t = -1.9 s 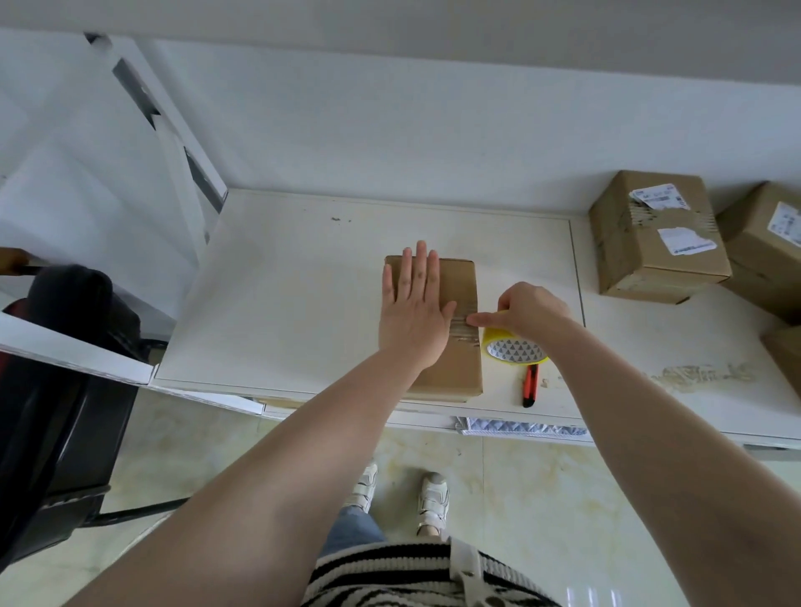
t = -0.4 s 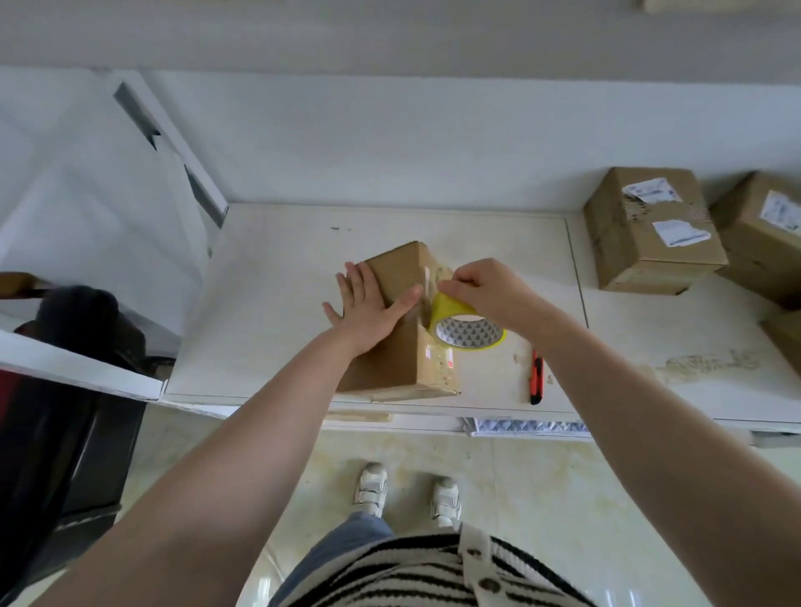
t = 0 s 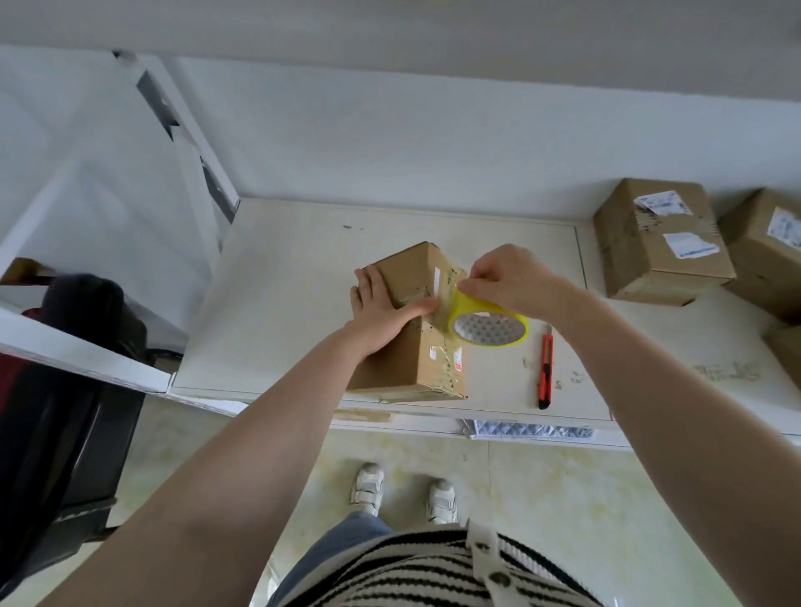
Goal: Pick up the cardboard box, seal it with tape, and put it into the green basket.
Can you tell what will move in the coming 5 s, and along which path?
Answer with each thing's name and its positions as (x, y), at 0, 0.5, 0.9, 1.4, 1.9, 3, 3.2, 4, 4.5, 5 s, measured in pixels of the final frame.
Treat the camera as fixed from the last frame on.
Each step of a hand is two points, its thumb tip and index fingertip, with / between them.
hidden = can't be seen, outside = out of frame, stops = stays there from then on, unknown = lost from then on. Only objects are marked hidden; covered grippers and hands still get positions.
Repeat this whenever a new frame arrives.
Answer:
oblong cardboard box with barcode label: (411, 325) (397, 322) (406, 313) (414, 320) (419, 327) (428, 339) (428, 336) (427, 325) stops
yellow tape roll: (488, 320) (452, 317) (442, 296) (442, 299) (430, 303) (395, 289) (410, 286) (474, 304) (486, 307) (507, 339)
left hand: (434, 298)/(369, 264) (407, 285)/(370, 269) (401, 285)/(396, 280) (389, 293)/(401, 295) (428, 338)/(390, 284) (428, 315)/(410, 302) (421, 314)/(403, 298) (427, 307)/(406, 291) (412, 290)/(410, 317) (413, 292)/(416, 311)
right hand: (461, 282)/(478, 298) (435, 276)/(456, 299) (419, 264)/(445, 280) (403, 266)/(445, 281) (396, 257)/(441, 281) (348, 250)/(382, 268) (356, 256)/(398, 266) (426, 270)/(460, 280) (433, 284)/(486, 285) (461, 307)/(500, 321)

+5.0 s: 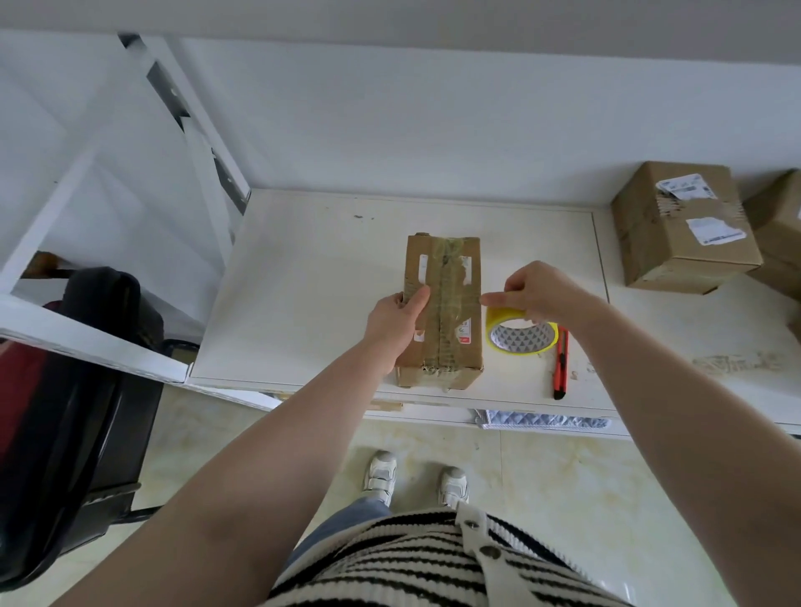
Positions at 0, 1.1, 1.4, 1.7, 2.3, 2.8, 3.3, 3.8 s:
oblong cardboard box with barcode label: (442, 310) (434, 309) (412, 307) (436, 312) (424, 323) stops
yellow tape roll: (522, 329) (504, 325) (473, 312) (487, 299) (454, 313) (526, 320) (515, 341) (512, 342)
left hand: (427, 282)/(429, 302) (475, 289)/(431, 236) (446, 284)/(394, 236) (448, 281)/(404, 242) (394, 306)/(381, 286) (388, 298)/(402, 301) (394, 301)/(378, 274) (461, 302)/(415, 259)
right hand: (475, 298)/(515, 311) (477, 287)/(501, 309) (470, 273)/(475, 296) (447, 259)/(484, 276) (430, 287)/(465, 299) (471, 290)/(520, 299) (474, 317)/(503, 326) (473, 314)/(501, 326)

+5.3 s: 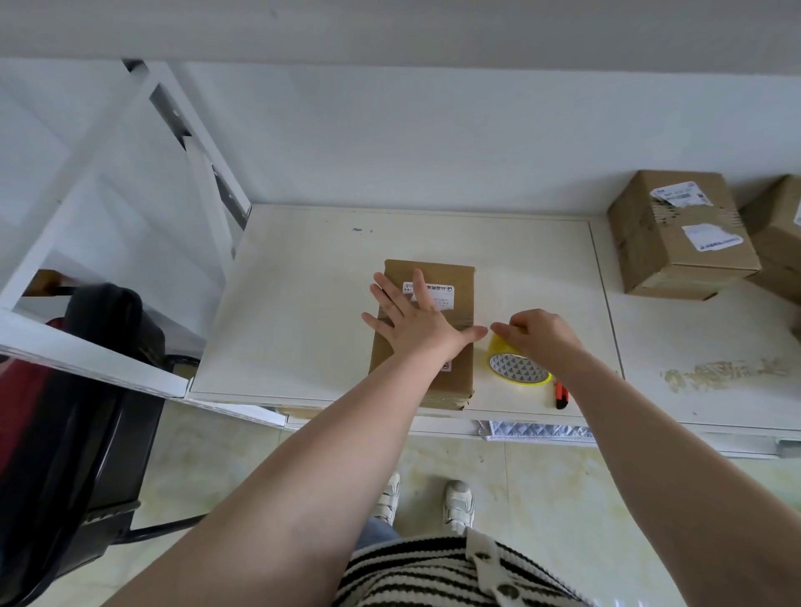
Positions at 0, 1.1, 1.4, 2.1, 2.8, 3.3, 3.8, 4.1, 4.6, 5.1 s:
oblong cardboard box with barcode label: (425, 333) (425, 332) (425, 332) (425, 333) (424, 333) (421, 327) (420, 315) (410, 315) (412, 315) (431, 316)
yellow tape roll: (519, 360) (520, 359) (520, 360) (520, 360) (520, 361) (522, 339) (474, 303) (444, 301) (488, 328) (510, 319)
left hand: (487, 328)/(409, 268) (487, 327)/(409, 268) (488, 328)/(410, 269) (487, 328)/(410, 268) (486, 327)/(408, 268) (477, 315)/(400, 261) (418, 296)/(399, 274) (406, 295)/(392, 277) (392, 308)/(383, 284) (441, 293)/(402, 265)
right hand: (494, 321)/(516, 346) (493, 322)/(516, 346) (494, 322)/(518, 347) (493, 323)/(517, 347) (494, 322)/(518, 347) (486, 301)/(514, 321) (429, 268)/(454, 283) (404, 272)/(440, 288) (444, 301)/(477, 310) (460, 291)/(499, 302)

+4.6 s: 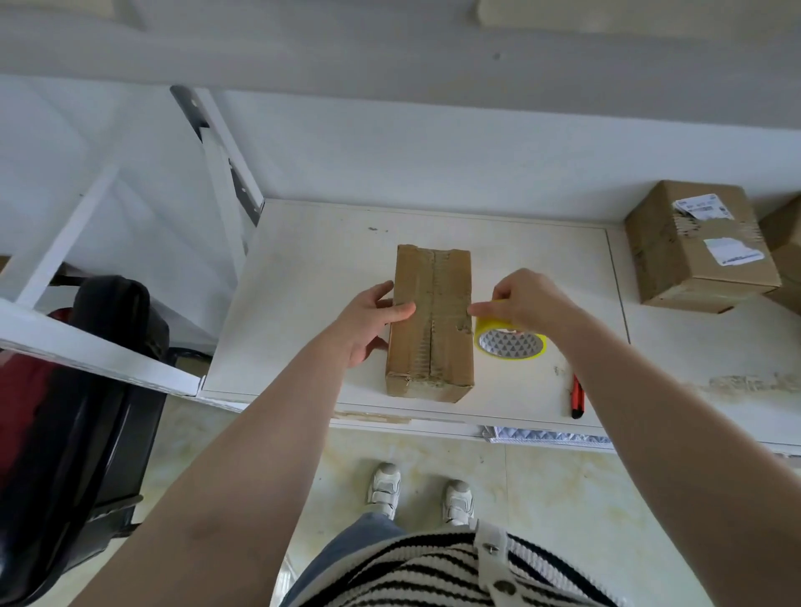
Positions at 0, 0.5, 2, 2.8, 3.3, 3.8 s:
oblong cardboard box with barcode label: (432, 320) (455, 322) (442, 340) (451, 339) stops
yellow tape roll: (511, 337) (534, 329) (535, 337) (526, 359) (522, 361) (532, 359)
left hand: (413, 313)/(403, 288) (466, 300)/(423, 269) (408, 311)/(418, 323) (482, 316)/(468, 270) (482, 318)/(458, 271) (490, 328)/(458, 271)
right hand: (467, 308)/(500, 319) (484, 298)/(523, 311) (480, 308)/(521, 315) (482, 326)/(519, 342) (492, 325)/(521, 345) (505, 336)/(531, 348)

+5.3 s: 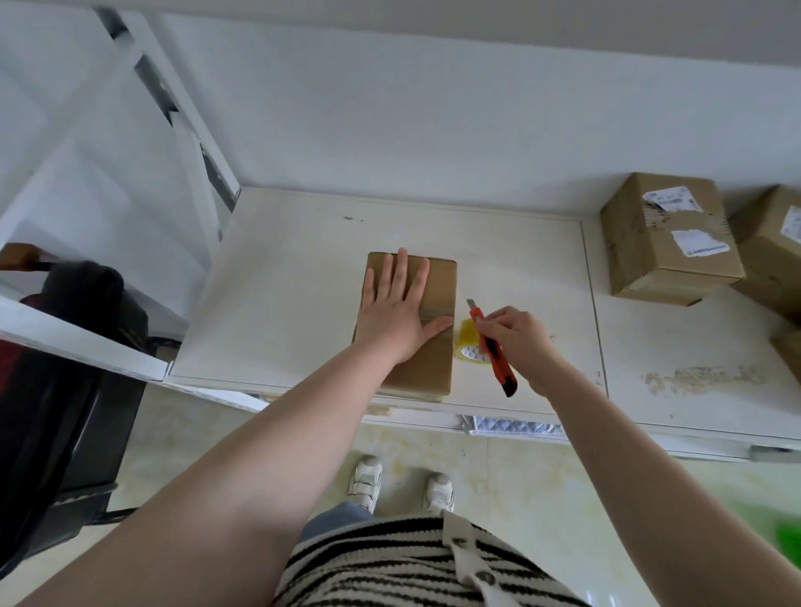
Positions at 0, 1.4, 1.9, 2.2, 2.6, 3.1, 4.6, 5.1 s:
yellow tape roll: (474, 343) (484, 344) (497, 367) (520, 357) (505, 341) (505, 345) (530, 326) (514, 329)
red utility knife: (493, 349) (549, 373) stops
left hand: (452, 315)/(423, 255) (450, 315)/(424, 259) (449, 313)/(423, 258) (490, 318)/(480, 281) (511, 316)/(499, 318) (503, 306)/(500, 301) (501, 279)/(494, 289) (489, 293)/(487, 288)
right hand: (477, 320)/(477, 342) (461, 321)/(452, 311) (493, 340)/(492, 340) (525, 332)/(523, 331) (508, 330)/(512, 309) (512, 315)/(511, 328) (561, 309)/(544, 312) (543, 319)/(536, 323)

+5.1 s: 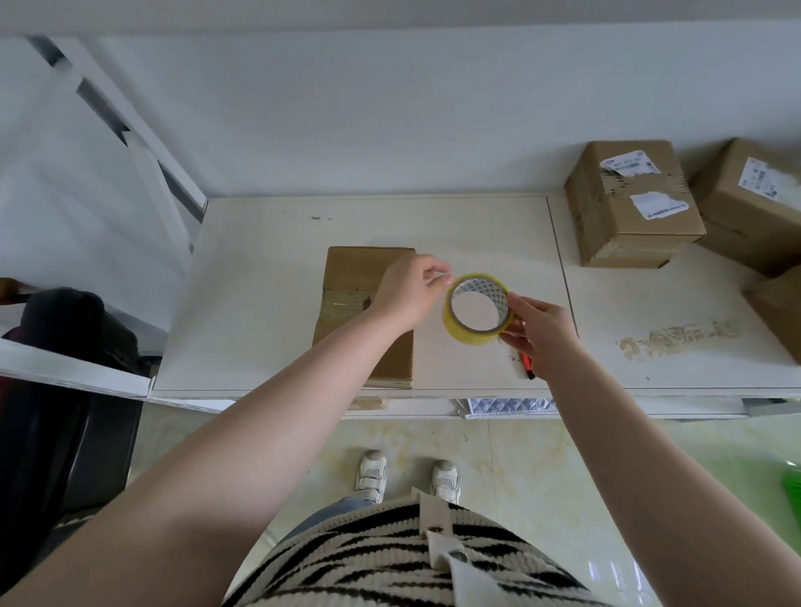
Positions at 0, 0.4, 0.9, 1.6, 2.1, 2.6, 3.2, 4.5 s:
oblong cardboard box with barcode label: (364, 315) (362, 315) (365, 312) (365, 311) (363, 311) (361, 309) (328, 292) outside
left hand: (447, 275)/(447, 271) (344, 281)/(302, 272) (357, 297)/(337, 312) (393, 281)/(368, 239) (357, 260)/(342, 255) (395, 272)/(371, 231) (299, 259)/(305, 242) outside
right hand: (506, 296)/(501, 300) (470, 287)/(461, 270) (397, 306)/(416, 296) (400, 303)/(399, 316) (374, 294)/(409, 268) (397, 284)/(403, 267) (364, 273)/(369, 265) outside

